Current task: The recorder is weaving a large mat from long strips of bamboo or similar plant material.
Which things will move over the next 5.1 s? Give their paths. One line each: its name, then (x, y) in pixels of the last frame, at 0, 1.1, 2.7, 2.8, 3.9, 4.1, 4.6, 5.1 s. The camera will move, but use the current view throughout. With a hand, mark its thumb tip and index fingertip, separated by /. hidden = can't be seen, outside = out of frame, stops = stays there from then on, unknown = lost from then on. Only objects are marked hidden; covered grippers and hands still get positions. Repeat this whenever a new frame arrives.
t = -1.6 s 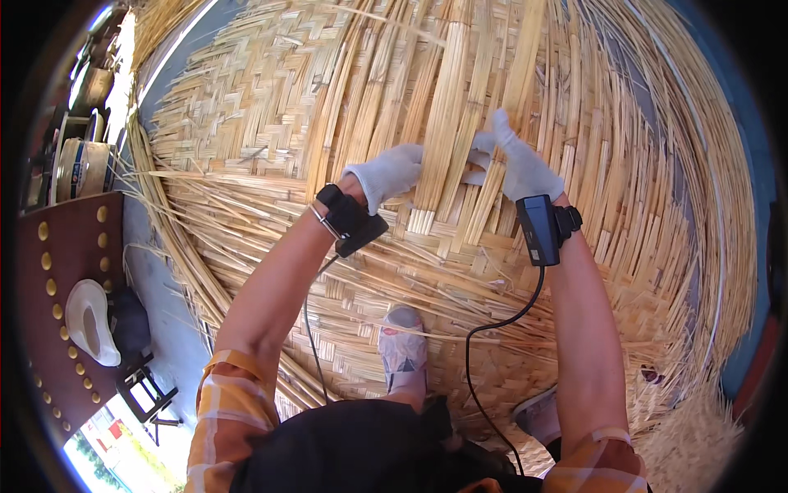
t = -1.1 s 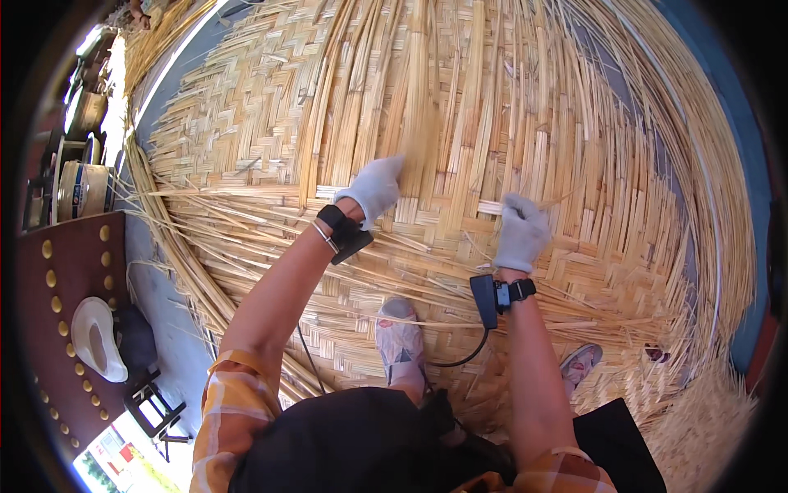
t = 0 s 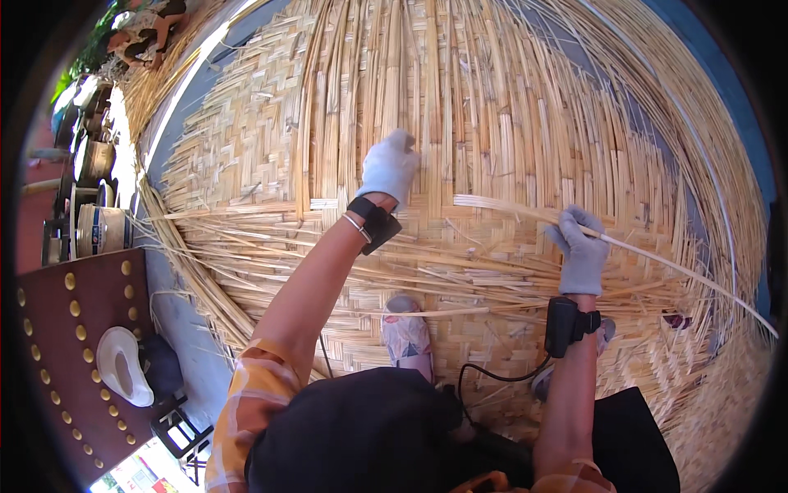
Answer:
long thin bamboo strip: (589, 232) (585, 240) (497, 174) (498, 174) hidden hidden hidden hidden
narrow bamboo strip: hidden hidden (474, 90) (473, 90) (454, 100) (459, 102) stops
golden bamboo strip: hidden hidden hidden hidden (490, 105) (519, 107) (505, 105) (505, 99)
left hand: (412, 153)/(402, 138) (425, 153)/(412, 144) (475, 169)/(469, 183) (482, 170)/(472, 182) (483, 160)/(484, 168) (484, 163)/(483, 169) (479, 171)/(486, 171) (483, 165)/(481, 170)
right hand: (570, 213)/(572, 208) (580, 228)/(586, 218) (517, 164)/(526, 165) (517, 162)/(525, 167) (551, 135)/(547, 146) (535, 140)/(530, 150) (528, 136)/(519, 145) (513, 140)/(513, 156)

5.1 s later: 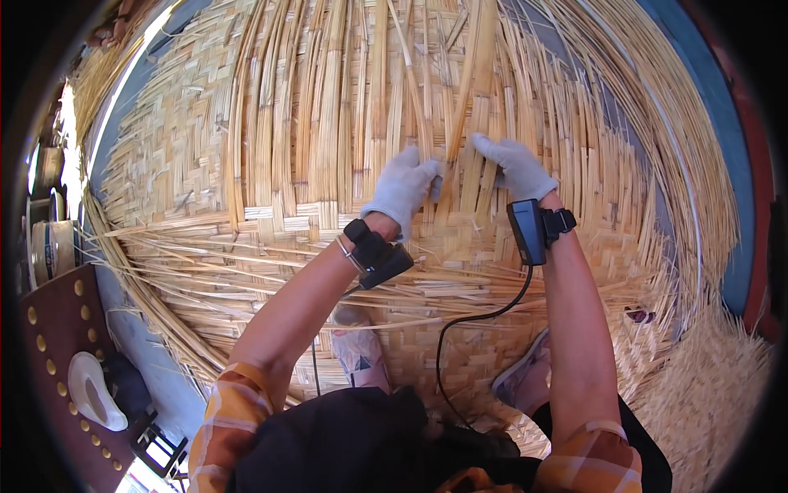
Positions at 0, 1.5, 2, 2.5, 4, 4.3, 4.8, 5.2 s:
knife with patterned cloth-wrapped handle: (640, 316) (640, 316) (640, 316) (640, 316) (635, 312) (631, 308) (627, 316) (625, 324)
long thin bamboo strip: hidden (542, 192) (643, 210) (682, 266) (585, 209) stops
golden bamboo strip: (467, 89) (442, 101) hidden hidden hidden hidden hidden hidden
left hand: (437, 164)/(434, 168) (417, 216)/(429, 193) (431, 217)/(421, 216) (438, 209)/(428, 212) (441, 236)/(399, 223) (639, 79)/(563, 51) (429, 207)/(412, 209) (444, 165)/(426, 156)
right hand: (474, 137)/(472, 153) (508, 194)/(508, 190) (649, 188)/(634, 171) (727, 252)/(693, 250) (624, 316)/(632, 306) (628, 313)/(638, 299) (628, 324)/(636, 313) (625, 326)/(631, 320)

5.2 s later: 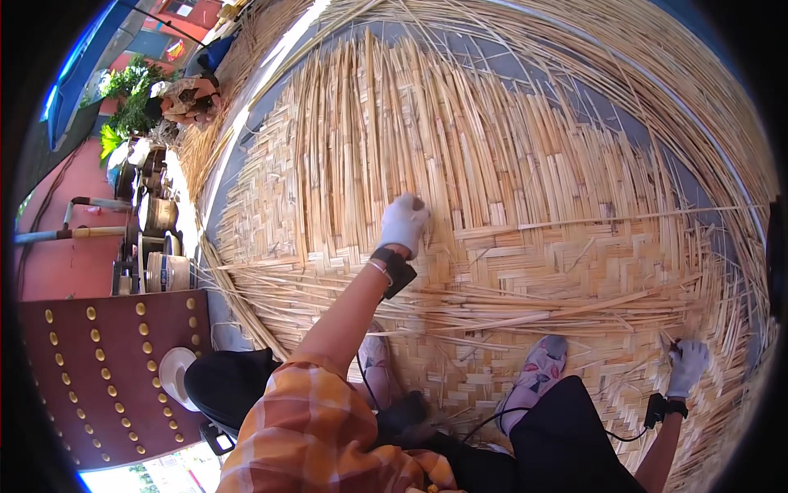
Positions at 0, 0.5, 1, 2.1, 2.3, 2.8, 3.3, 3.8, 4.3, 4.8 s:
knife with patterned cloth-wrapped handle: (676, 350) (706, 359) (673, 321) (681, 272) (665, 307) (623, 371) (636, 267) stops
long thin bamboo strip: (591, 221) (591, 221) (591, 221) (658, 259) (634, 321) (588, 218) (590, 219) (598, 218) (601, 213) (596, 192)
left hand: (427, 210)/(418, 206) (435, 193)/(428, 192) (428, 196)/(419, 188) (675, 271)/(658, 270) (659, 309)/(641, 304) (518, 235)/(516, 221) (515, 228)/(510, 225) (525, 225)/(518, 221) (525, 226)/(525, 221) (524, 227)/(517, 219)
right hand: (677, 353)/(682, 344) (721, 360)/(719, 345) (687, 299)/(673, 288) (675, 281)/(686, 247) (658, 316)/(664, 280) (620, 376)/(616, 369) (557, 223)/(553, 220) (536, 217)/(546, 212) (602, 205)/(621, 200) (651, 175)/(655, 169)

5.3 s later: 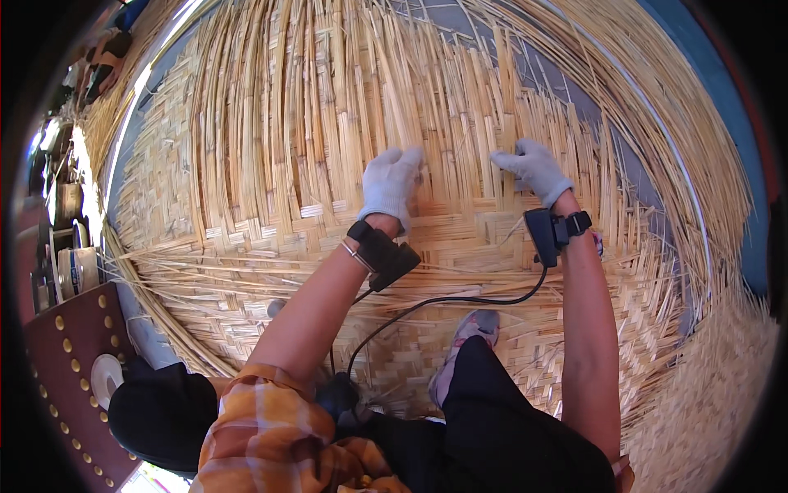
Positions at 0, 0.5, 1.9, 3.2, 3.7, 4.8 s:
long thin bamboo strip: (474, 203) (474, 203) (526, 191) (577, 215) stops
bunch of wide bamboo strip ends: (507, 105) (528, 105) (518, 134) (560, 132) (568, 136) (587, 134)
left hand: (419, 152)/(418, 169) (424, 149)/(423, 152) (421, 184)/(418, 170) (544, 171)/(536, 179) (544, 180)/(539, 178) (586, 177)/(580, 180)
right hand: (497, 155)/(510, 162) (503, 153)/(494, 151) (538, 184)/(539, 180) (557, 155)/(557, 157) (564, 173)/(561, 161) (598, 163)/(590, 154)

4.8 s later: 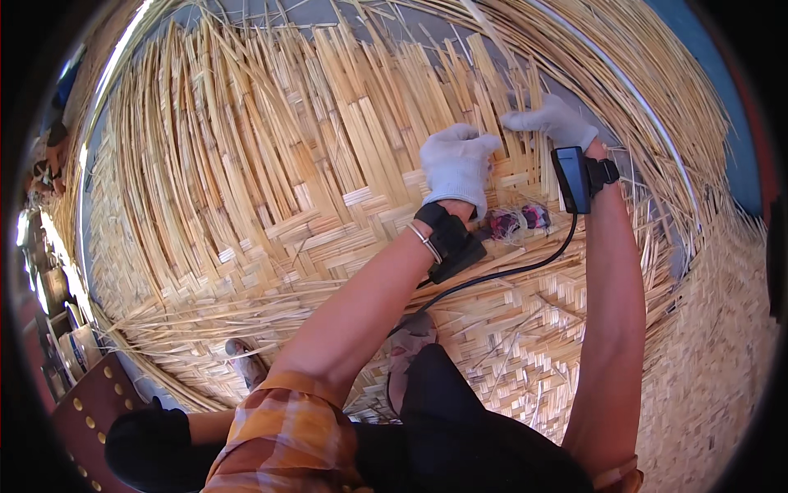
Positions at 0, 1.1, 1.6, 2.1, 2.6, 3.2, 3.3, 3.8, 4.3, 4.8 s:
knife with patterned cloth-wrapped handle: (508, 223) (508, 223) (508, 223) (508, 223) (508, 223) (494, 234) (494, 237) (571, 210) (555, 140) (568, 118)
short flat bamboo strip: (479, 37) (479, 37) (479, 37) (479, 37) (479, 37) (479, 37) (479, 37) (537, 32) (541, 21) (689, 86)
left hand: (494, 136)/(489, 142) (459, 202)/(462, 167) (470, 212)/(475, 166) (432, 233)/(432, 199) (419, 249)/(424, 225) (473, 106)/(469, 100) (480, 93)/(474, 88) (539, 58)/(524, 56) (537, 50)/(543, 59) (592, 204)/(592, 210)
right hand: (507, 115)/(502, 106) (493, 114)/(498, 120) (518, 105)/(535, 99) (510, 182)/(501, 176) (462, 149)/(473, 137) (507, 229)/(498, 219) (513, 226)/(504, 218) (570, 227)/(578, 211) (568, 140)/(569, 138) (580, 131)/(586, 133)

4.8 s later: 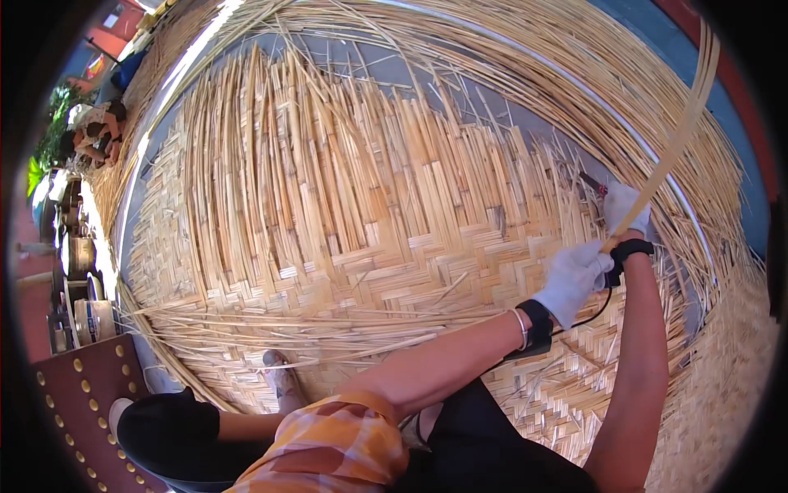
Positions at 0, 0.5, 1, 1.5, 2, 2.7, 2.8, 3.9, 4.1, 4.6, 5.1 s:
knife with patterned cloth-wrapped handle: (596, 186) (579, 210) (556, 242) stops
short flat bamboo strip: (671, 154) (500, 147) (389, 282) (439, 172) (420, 136) (416, 187) (418, 188) (455, 219) (455, 219) (465, 223) (513, 178)
left hand: (609, 257)/(610, 262) (485, 288)/(489, 282) (361, 273)/(364, 264) (365, 212)/(363, 212) (378, 213)/(374, 208) (367, 165)/(392, 170) (369, 166)/(393, 170) (351, 229)/(356, 222) (355, 225)/(356, 223) (384, 238)/(387, 223) (488, 198)/(485, 192)
right hand: (605, 197)/(610, 199) (483, 192)/(468, 186) (434, 286)/(444, 288) (481, 217)/(491, 220) (434, 163)/(431, 169) (436, 166)/(433, 170) (435, 167)/(433, 171) (462, 210)/(468, 209) (463, 211)/(468, 208) (488, 207)/(493, 205) (526, 194)/(526, 191)

